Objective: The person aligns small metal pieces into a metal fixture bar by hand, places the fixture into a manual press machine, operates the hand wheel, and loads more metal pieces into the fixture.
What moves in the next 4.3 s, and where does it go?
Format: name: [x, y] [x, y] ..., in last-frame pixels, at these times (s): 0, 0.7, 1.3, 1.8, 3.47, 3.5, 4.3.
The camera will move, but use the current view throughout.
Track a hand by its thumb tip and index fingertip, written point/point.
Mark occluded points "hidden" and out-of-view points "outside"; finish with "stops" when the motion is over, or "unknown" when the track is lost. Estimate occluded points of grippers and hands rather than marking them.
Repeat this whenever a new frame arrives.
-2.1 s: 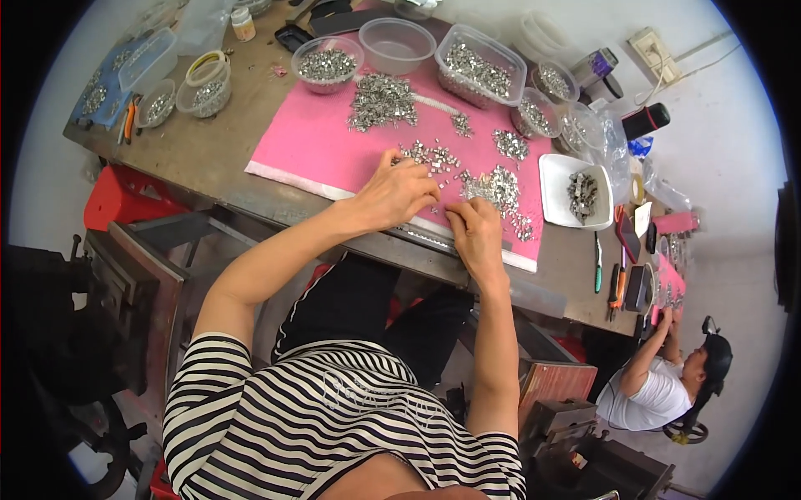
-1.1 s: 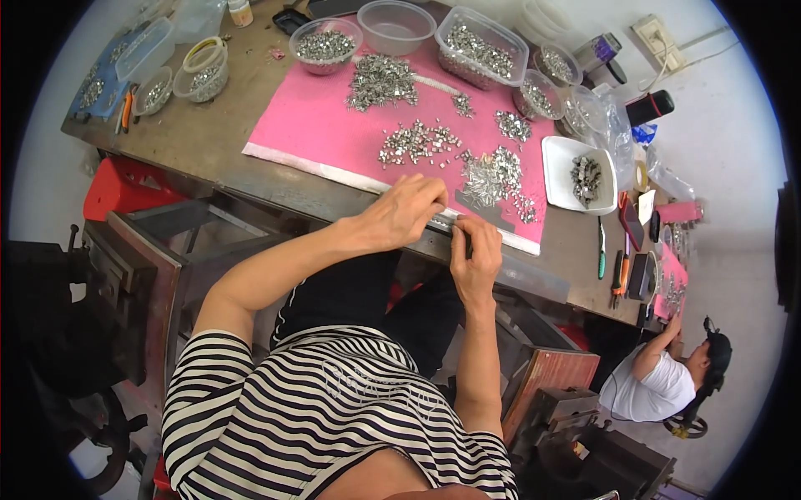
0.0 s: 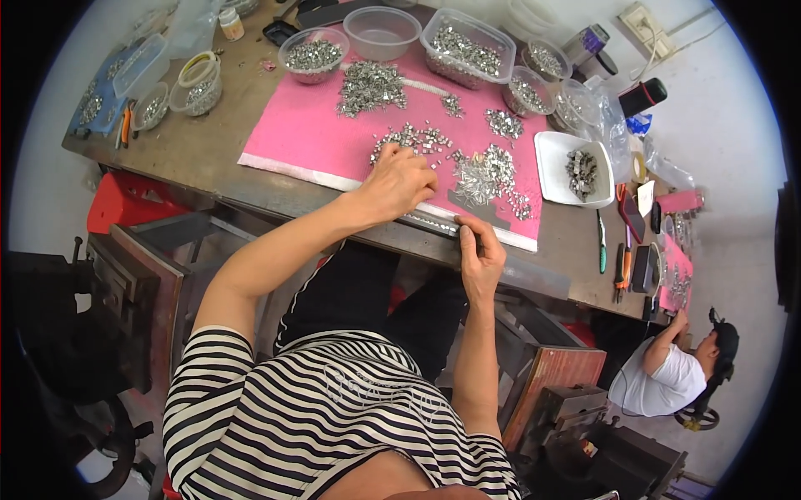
left hand: [429, 192]/[429, 187] [434, 222]/[433, 216] [433, 227]/[438, 216] [453, 197]/[453, 191] [438, 221]/[435, 217] stops
right hand: [465, 227]/[461, 220] [460, 225]/[463, 216] [462, 224]/[463, 216] [474, 206]/[475, 198] [458, 226]/[464, 223] stops

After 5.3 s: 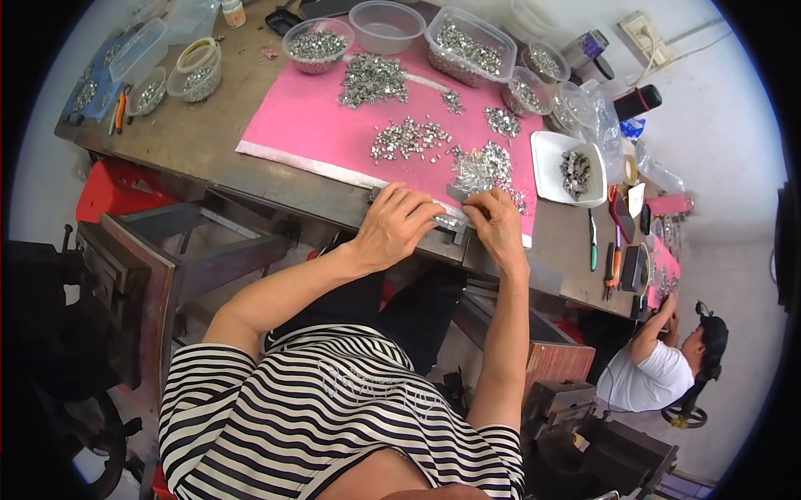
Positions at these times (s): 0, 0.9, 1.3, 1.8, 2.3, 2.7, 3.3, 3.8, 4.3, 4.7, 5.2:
pinch of small metal pieces: hidden hidden hidden hidden hidden hidden [368, 84] [431, 165] [417, 171] stops
left hand: [429, 224]/[440, 208] [429, 224]/[437, 206] [430, 224]/[438, 201] [432, 221]/[438, 199] [428, 223]/[437, 204] [417, 176]/[425, 160] [369, 88]/[372, 83] [430, 169]/[432, 165] [411, 161]/[413, 159] [404, 165]/[406, 162] [404, 172]/[401, 167]
right hand: [468, 207]/[471, 202] [464, 207]/[462, 199] [456, 212]/[459, 210] [451, 218]/[455, 214] [449, 222]/[452, 217] [460, 219]/[462, 216] [474, 214]/[475, 214] [473, 214]/[474, 214] [442, 179]/[441, 171] [440, 188]/[445, 185] [442, 197]/[445, 193]

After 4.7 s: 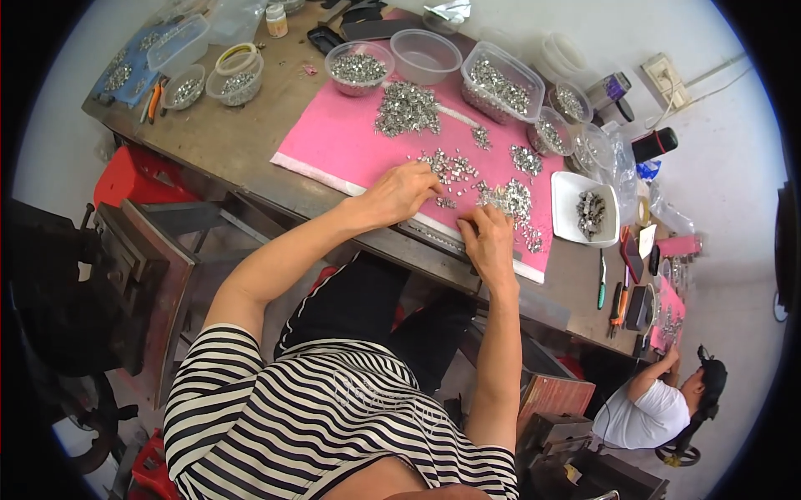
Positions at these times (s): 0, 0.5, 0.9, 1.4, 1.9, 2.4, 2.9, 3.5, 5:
left hand: [432, 195]/[434, 192] [431, 201]/[428, 197] [431, 206]/[430, 202] [426, 230]/[424, 226] [430, 235]/[429, 230] [438, 219]/[438, 207] [439, 201]/[437, 198] [430, 212]/[431, 207] [437, 234]/[436, 229]
right hand: [463, 221]/[468, 217] [465, 229]/[468, 225] [451, 241]/[455, 237] [442, 238]/[444, 233] [465, 218]/[465, 212] [462, 210]/[466, 208] [468, 219]/[470, 215] [460, 222]/[464, 222] [465, 232]/[465, 224]

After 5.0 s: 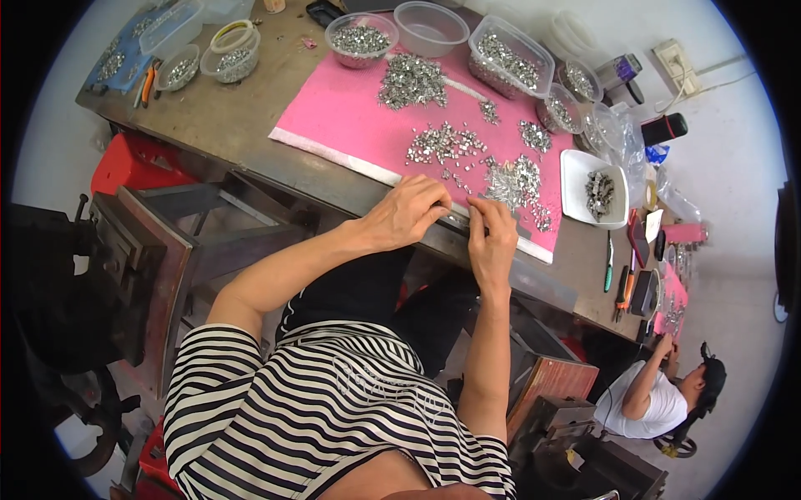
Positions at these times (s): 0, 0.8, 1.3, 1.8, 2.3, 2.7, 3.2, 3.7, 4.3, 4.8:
hinged metal fixture bar: [449, 221] [449, 221] [449, 221] [449, 221] [449, 221] [449, 221] [449, 221] [449, 221] [436, 216] [612, 370]
shiny strip of metal links: hidden hidden hidden hidden hidden hidden hidden hidden [454, 218] [546, 320]
left hand: [443, 211]/[442, 205] [442, 192]/[442, 183] [446, 172]/[442, 165] [440, 173]/[435, 167] [455, 213]/[455, 208] [456, 220]/[456, 215] [450, 228]/[458, 213] [447, 226]/[458, 205] [419, 213]/[421, 179] [523, 286]/[542, 278]
right hand: [472, 209]/[472, 200] [471, 207]/[476, 206] [460, 219]/[465, 216] [472, 194]/[474, 190] [466, 190]/[472, 190] [478, 215]/[482, 214] [468, 223]/[474, 222] [469, 224]/[474, 222] [476, 250]/[495, 220] [532, 354]/[559, 349]

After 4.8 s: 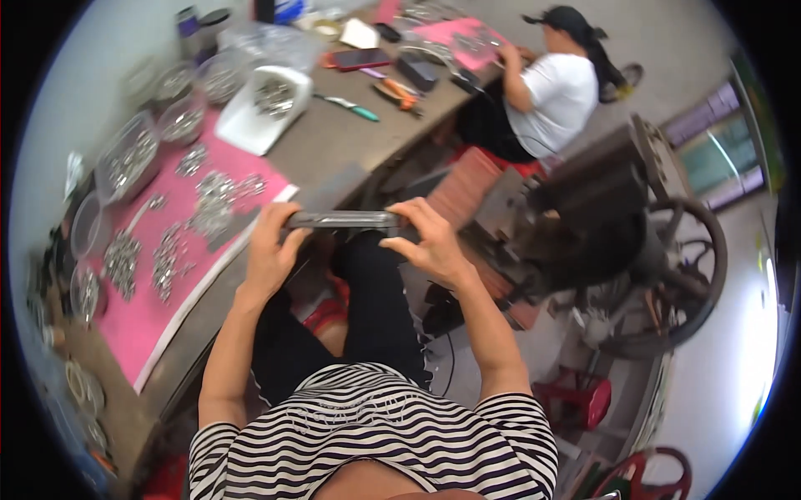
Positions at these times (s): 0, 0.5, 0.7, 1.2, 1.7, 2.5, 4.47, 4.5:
hinged metal fixture bar: [343, 220] [512, 223] [517, 223] [515, 225] [516, 227] [517, 230] [233, 273] [233, 273]
dark press hand wheel: [656, 275] [656, 275] [656, 275] [667, 287] [658, 293] [658, 286] hidden hidden
shiny strip of metal links: [350, 219] [505, 231] [511, 230] [511, 230] hidden hidden [232, 265] [231, 265]
left hand: [304, 232]/[301, 212] [500, 196]/[510, 188] [516, 205]/[522, 196] [506, 266]/[508, 210] unknown
right hand: [385, 244]/[392, 213] [482, 257]/[510, 257] [488, 251]/[511, 251] [624, 345]/[627, 348] [716, 291]/[713, 295] [709, 304]/[714, 306] [265, 261]/[245, 242] [264, 262]/[244, 240]

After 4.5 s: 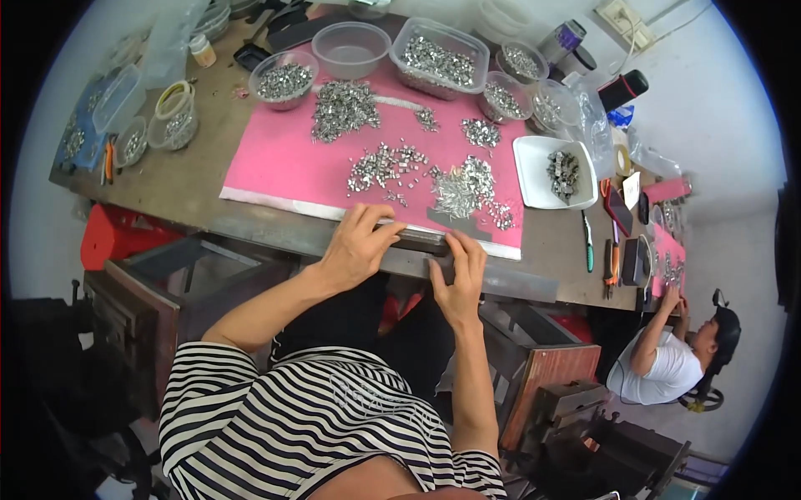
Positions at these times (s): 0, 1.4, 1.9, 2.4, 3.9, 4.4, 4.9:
left hand: [393, 241]/[400, 225] [377, 238]/[383, 230] [470, 216]/[474, 209] [480, 213]/[477, 207] [411, 213]/[409, 209] [416, 236]/[415, 230] [413, 232]/[417, 226]
right hand: [438, 260]/[451, 234] [458, 226]/[458, 217] [502, 213]/[503, 209] [490, 210]/[495, 211] [492, 209]/[493, 204] [458, 232]/[461, 227] [430, 239]/[433, 233]

